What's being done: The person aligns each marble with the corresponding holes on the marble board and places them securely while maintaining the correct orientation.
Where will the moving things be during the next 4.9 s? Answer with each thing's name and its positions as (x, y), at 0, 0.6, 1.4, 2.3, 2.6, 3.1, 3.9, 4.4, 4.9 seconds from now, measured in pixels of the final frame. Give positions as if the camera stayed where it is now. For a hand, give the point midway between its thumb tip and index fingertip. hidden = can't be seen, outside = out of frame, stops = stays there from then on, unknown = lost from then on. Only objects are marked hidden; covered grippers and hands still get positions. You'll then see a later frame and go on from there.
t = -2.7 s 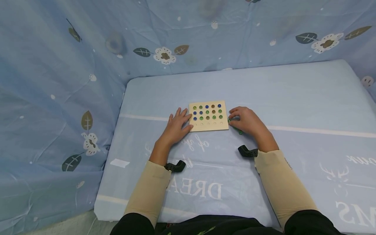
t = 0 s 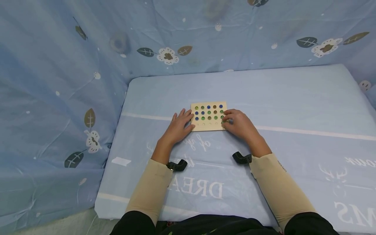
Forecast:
blue glass marble: hidden hidden (240, 124) (240, 124) (240, 124) (240, 123) (231, 119) (222, 120) (218, 122)
right hand: (221, 124) (223, 122) (239, 119) (240, 123) (240, 123) (239, 123) (230, 119) (220, 121) (216, 123)

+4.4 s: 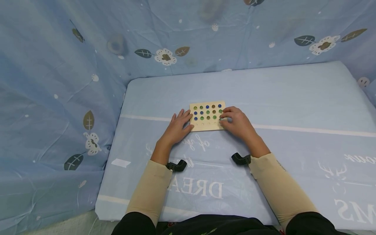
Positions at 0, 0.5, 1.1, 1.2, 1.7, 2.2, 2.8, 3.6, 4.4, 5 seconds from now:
green glass marble: hidden hidden hidden hidden hidden hidden hidden (237, 127) (236, 125) (231, 117)
right hand: (219, 120) (214, 123) (214, 124) (214, 124) (215, 123) (223, 118) (231, 121) (236, 127) (235, 126) (230, 117)

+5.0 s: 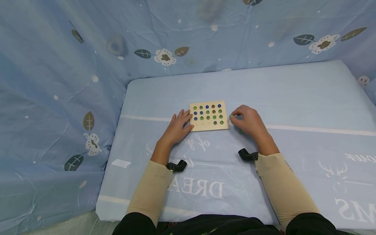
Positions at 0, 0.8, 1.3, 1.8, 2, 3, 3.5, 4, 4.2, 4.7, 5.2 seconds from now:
green glass marble: (231, 117) (219, 119) (212, 122) (210, 123) stops
right hand: (230, 117) (217, 120) (210, 123) (209, 125) (209, 125) (208, 124) (208, 124) (209, 122) (213, 120) (229, 119) (238, 122)

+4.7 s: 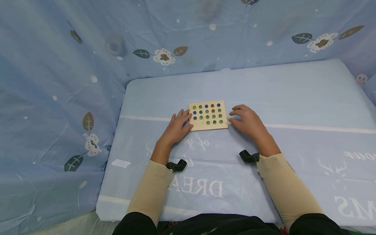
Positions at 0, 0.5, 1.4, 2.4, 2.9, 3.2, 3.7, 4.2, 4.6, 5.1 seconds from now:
red glass marble: (241, 126) (241, 126) (241, 126) (241, 125) (240, 125) (236, 120) (216, 118) (204, 121) (202, 122) (201, 123)
right hand: (228, 118) (237, 121) (240, 128) (240, 127) (239, 126) (235, 121) (214, 119) (202, 122) stops

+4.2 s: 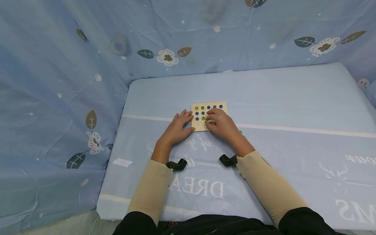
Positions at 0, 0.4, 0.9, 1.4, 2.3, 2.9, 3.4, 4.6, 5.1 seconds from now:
green glass marble: (240, 133) (240, 133) (240, 133) (240, 133) (240, 133) (241, 132) (241, 131) (235, 126) (218, 123)
right hand: (204, 122) (202, 123) (202, 124) (209, 122) (236, 127) (238, 132) (239, 133) (232, 127) (216, 124)

